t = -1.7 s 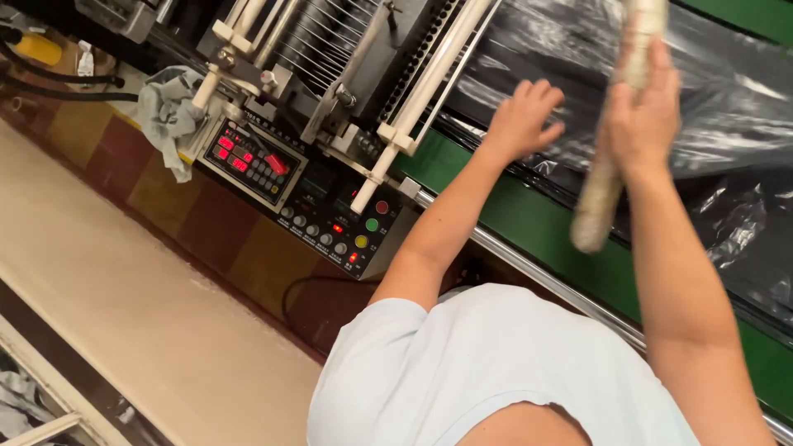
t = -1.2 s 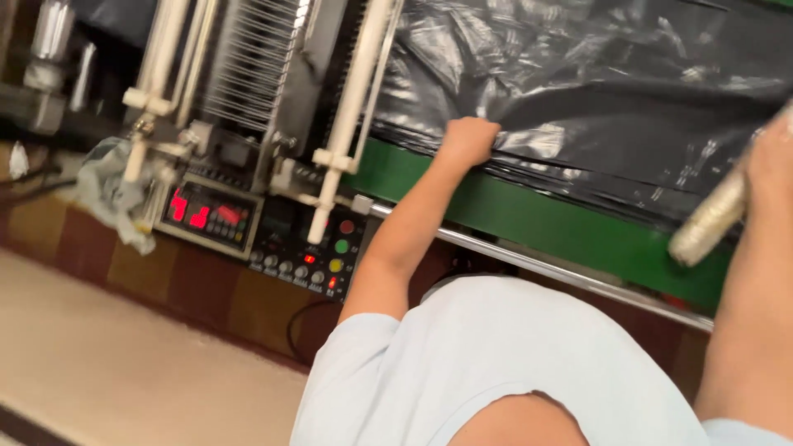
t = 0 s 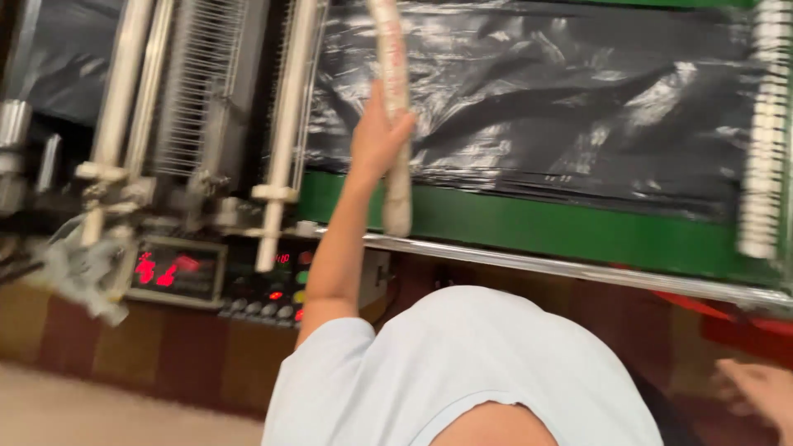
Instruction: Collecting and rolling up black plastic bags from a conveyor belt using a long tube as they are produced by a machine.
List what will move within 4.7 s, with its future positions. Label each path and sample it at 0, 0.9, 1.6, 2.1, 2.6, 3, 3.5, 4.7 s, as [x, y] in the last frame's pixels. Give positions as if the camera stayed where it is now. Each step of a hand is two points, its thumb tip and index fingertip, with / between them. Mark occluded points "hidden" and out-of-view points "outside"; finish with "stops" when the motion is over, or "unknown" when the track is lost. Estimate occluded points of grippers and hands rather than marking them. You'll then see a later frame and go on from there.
long white tube with red lettering: [394, 87] [517, 210] [502, 165] hidden hidden hidden hidden hidden
left hand: [411, 117]/[382, 81] [539, 280]/[499, 227] [366, 367]/[348, 352] outside [27, 391]/[30, 383] outside/[7, 439] outside outside
right hand: [721, 349]/[715, 364] outside [502, 200]/[515, 161] unknown

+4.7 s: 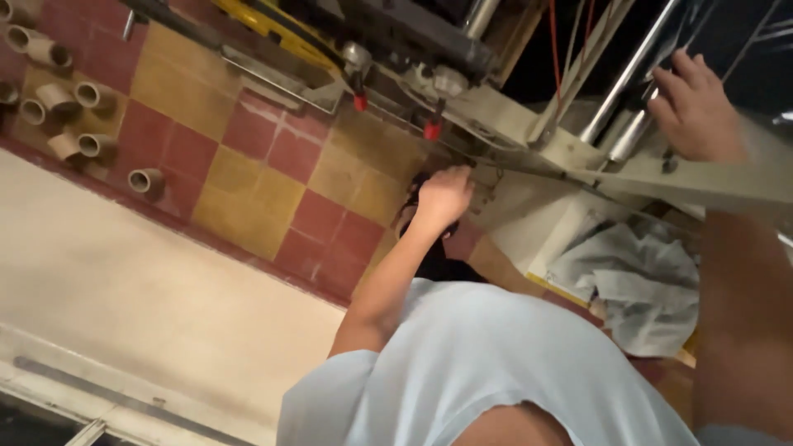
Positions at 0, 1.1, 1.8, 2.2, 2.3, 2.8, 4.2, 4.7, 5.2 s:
left hand: [472, 180]/[469, 174] [459, 144]/[457, 151] [458, 182]/[452, 190] [583, 186]/[597, 184] [619, 151]/[650, 132] [654, 119]/[666, 74] [665, 113]/[669, 71] stops
right hand: [653, 101]/[659, 68] [651, 114]/[665, 72] [648, 117]/[658, 74] [693, 66]/[695, 33] [712, 34]/outside outside outside outside outside

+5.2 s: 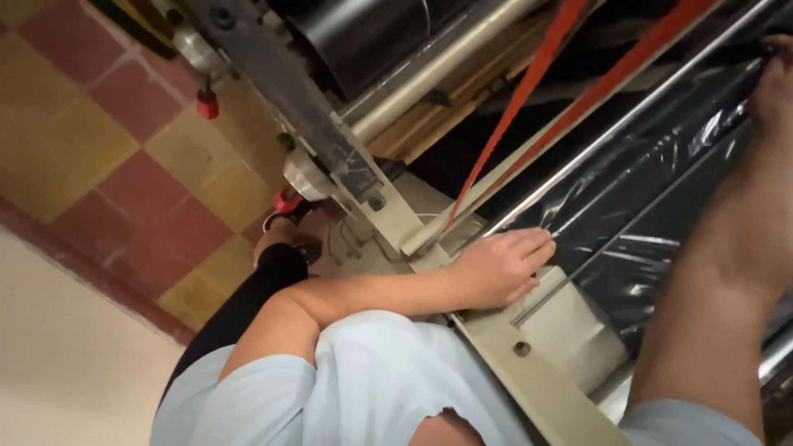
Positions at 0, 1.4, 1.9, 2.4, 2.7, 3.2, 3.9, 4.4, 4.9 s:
left hand: [537, 280]/[554, 245] [545, 297]/[549, 280] [299, 319]/[308, 312] [264, 357]/[274, 342] outside [665, 391]/[681, 364] outside outside outside
right hand: [779, 46]/[766, 32] [729, 150]/[779, 132] [566, 234]/[562, 211] unknown

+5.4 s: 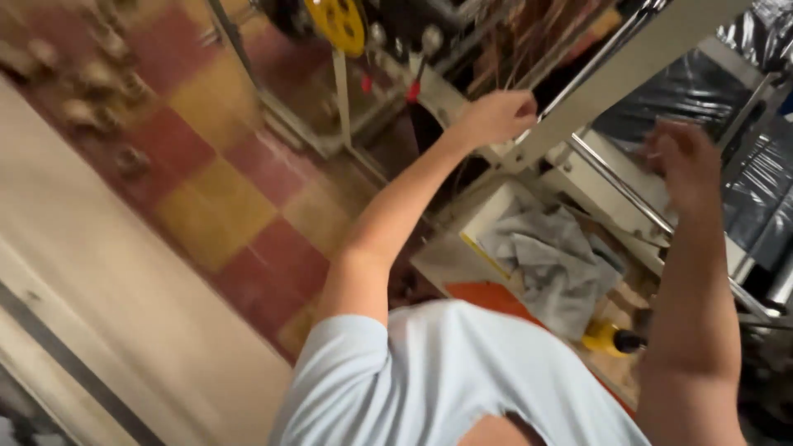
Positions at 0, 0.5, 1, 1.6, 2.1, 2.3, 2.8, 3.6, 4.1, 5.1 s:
left hand: [535, 128]/[532, 129] [614, 61]/[605, 67] [650, 38]/[633, 44] [657, 36]/[642, 56] [658, 39]/[641, 57] [664, 40]/[642, 49] [646, 57]/[637, 44] outside outside outside
right hand: [658, 148]/[654, 135] [617, 92]/[627, 80] [595, 104]/[614, 92] [602, 96]/[610, 92] [592, 118]/[618, 99] [596, 124]/[629, 96] [682, 146]/[731, 133] outside outside outside

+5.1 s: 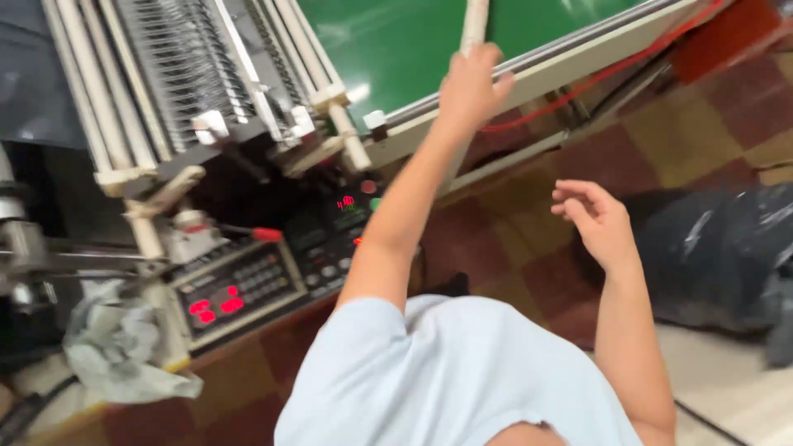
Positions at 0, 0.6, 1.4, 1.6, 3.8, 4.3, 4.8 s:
long white tube with red lettering: [475, 31] outside [602, 0] [612, 13] outside outside outside
left hand: [504, 79]/[490, 63] outside [400, 227]/[380, 237] [400, 220]/[387, 234] [491, 30]/[472, 13] outside [451, 59]/[448, 43]
right hand: [568, 201]/[558, 187] outside unknown

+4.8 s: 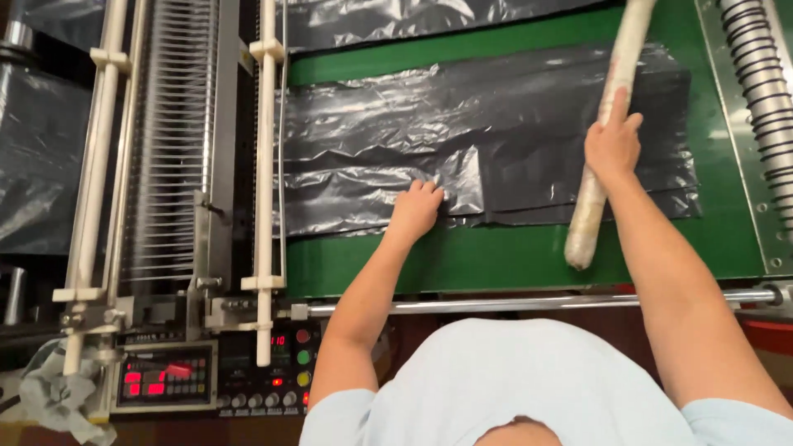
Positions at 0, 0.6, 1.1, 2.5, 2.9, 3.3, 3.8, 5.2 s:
long white tube with red lettering: [616, 105] [446, 135] [407, 125] [522, 129] [398, 123] [579, 121] [518, 137] hidden
left hand: [433, 214]/[435, 199] [410, 173]/[405, 170] [377, 164]/[370, 151] [420, 164]/[415, 152] [389, 168]/[377, 154] [427, 204]/[434, 192] [430, 178]/[420, 166] [431, 207]/[422, 179]
right hand: [597, 128]/[620, 91] [446, 151]/[454, 110] [407, 141]/[409, 99] [511, 168]/[534, 117] [411, 157]/[410, 117] [572, 122]/[591, 88] [512, 99]/[517, 112] unknown

